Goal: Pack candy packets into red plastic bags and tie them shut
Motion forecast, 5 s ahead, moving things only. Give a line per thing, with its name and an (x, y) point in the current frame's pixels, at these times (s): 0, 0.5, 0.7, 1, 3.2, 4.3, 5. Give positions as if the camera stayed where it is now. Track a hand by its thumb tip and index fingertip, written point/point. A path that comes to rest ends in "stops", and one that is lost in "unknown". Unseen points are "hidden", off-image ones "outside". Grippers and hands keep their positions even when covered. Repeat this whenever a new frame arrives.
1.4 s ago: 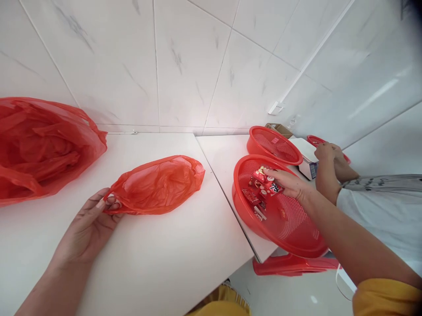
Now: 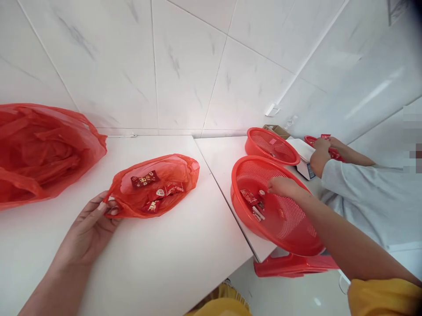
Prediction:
small red plastic bag: (155, 186) (156, 186) (155, 186) (155, 186) (165, 190) (156, 186) (157, 192)
small red candy packet: (282, 212) (282, 212) (276, 208) (255, 173) hidden hidden hidden
left hand: (110, 205)/(110, 193) (112, 204)/(111, 193) (111, 204)/(110, 193) (108, 205)/(109, 194) (150, 199)/(141, 191) (141, 174)/(146, 175) (143, 179)/(144, 187)
right hand: (266, 193)/(271, 192) (272, 198)/(280, 199) (277, 206)/(280, 204) (260, 181)/(255, 177) (177, 183)/(172, 170) (185, 153)/(181, 167) (159, 172)/(152, 176)

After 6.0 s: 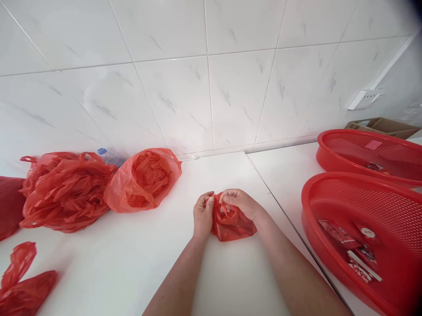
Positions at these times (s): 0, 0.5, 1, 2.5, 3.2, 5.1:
small red plastic bag: (232, 222) (235, 224) (237, 207) outside stops
red bag stuffed with spare bags: (144, 180) (144, 180) (144, 180) (144, 180) (147, 178) (157, 167)
left hand: (212, 198)/(215, 202) (221, 205)/(220, 207) (198, 202)/(202, 208) (153, 215)/(154, 207) (144, 185)/(147, 181) (165, 171)/(159, 167)
right hand: (225, 197)/(222, 201) (227, 196)/(223, 192) (253, 185)/(251, 181) (224, 201)/(219, 202) (225, 199)/(220, 201) (220, 246)/(216, 249)

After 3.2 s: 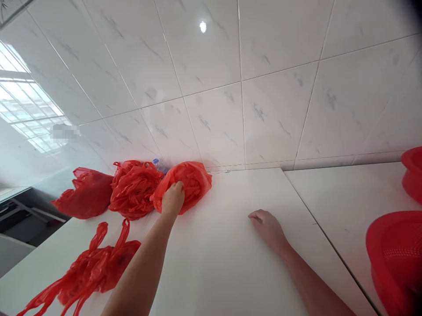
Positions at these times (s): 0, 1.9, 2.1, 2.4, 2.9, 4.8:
small red plastic bag: hidden (210, 237) (236, 223) (251, 210) (244, 209) (256, 241)
red bag stuffed with spare bags: (185, 185) (193, 176) (186, 177) stops
left hand: (182, 191)/(184, 188) (199, 180)/(194, 177) (190, 184)/(184, 177) (213, 209)/(206, 199) (213, 209)/(215, 213) (232, 238)/(243, 228)
right hand: (255, 218)/(250, 219) (246, 270)/(241, 271) (272, 231)/(271, 218) (293, 224)/(297, 206) (269, 227)/(266, 227) unknown

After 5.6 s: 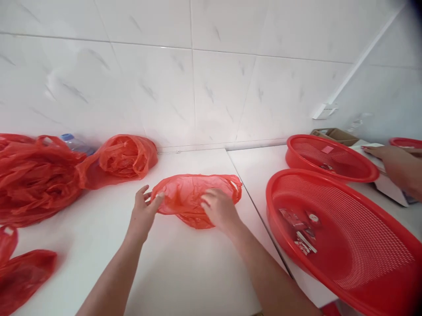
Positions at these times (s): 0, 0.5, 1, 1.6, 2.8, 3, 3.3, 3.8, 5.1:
small red plastic bag: (196, 198) (202, 201) (203, 201) (207, 203) (204, 202) (204, 202) (202, 203) (204, 201) (193, 179)
handful of red and white candy packets: (298, 232) (298, 232) (280, 211) (257, 185) (199, 198) (199, 198) (199, 198) (199, 198) hidden
few small wrapped candies: (313, 222) (313, 222) (313, 222) hidden (296, 191) (271, 175) (212, 189) (205, 193) hidden
left hand: (164, 196)/(150, 186) (173, 199)/(170, 198) (172, 198)/(171, 197) (172, 204)/(172, 198) (172, 205)/(173, 197) (172, 206)/(173, 200) (171, 208)/(170, 204) (168, 197)/(167, 193) (179, 183)/(176, 169)
right hand: (205, 201)/(201, 205) (316, 242)/(301, 216) unknown

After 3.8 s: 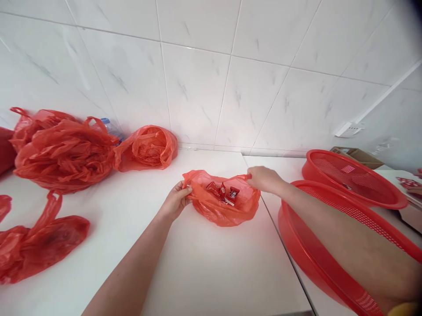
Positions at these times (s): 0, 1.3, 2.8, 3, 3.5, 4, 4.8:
small red plastic bag: (223, 198) (218, 175) (219, 206) (219, 207) (219, 207) (217, 208) (216, 196)
left hand: (193, 188)/(191, 185) (207, 177)/(203, 163) (214, 182)/(207, 169) (213, 180)/(213, 173) (210, 178)/(209, 177) (215, 187)/(213, 185) (188, 183)/(186, 187)
right hand: (249, 180)/(252, 181) (237, 167)/(235, 161) (219, 175)/(223, 186) (216, 177)/(216, 183) (218, 183)/(215, 179) (220, 185)/(218, 184) (240, 174)/(243, 171)

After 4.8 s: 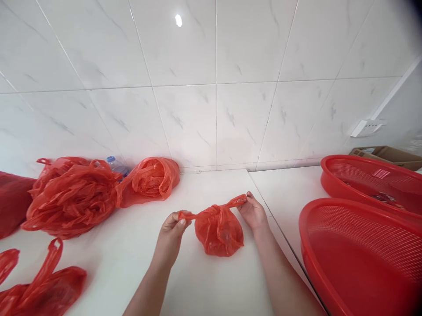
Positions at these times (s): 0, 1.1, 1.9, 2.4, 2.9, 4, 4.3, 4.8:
small red plastic bag: (12, 304) (12, 304) outside outside hidden hidden hidden hidden
small red plastic bag: (219, 230) (149, 291) outside outside hidden hidden hidden hidden
knotted red bag of candy: (58, 290) (58, 290) outside outside hidden hidden hidden hidden
red bag stuffed with spare bags: (150, 181) (150, 181) (150, 181) (150, 181) (150, 181) (159, 192) (168, 194) (171, 185)
left hand: (185, 219)/(184, 223) (138, 291)/(138, 280) unknown
right hand: (245, 198)/(248, 195) (226, 209)/(225, 210) (224, 212)/(224, 211) (224, 212)/(223, 211) (223, 212)/(223, 211) (217, 210)/(216, 210) (196, 224)/(196, 202) (197, 224)/(192, 213)

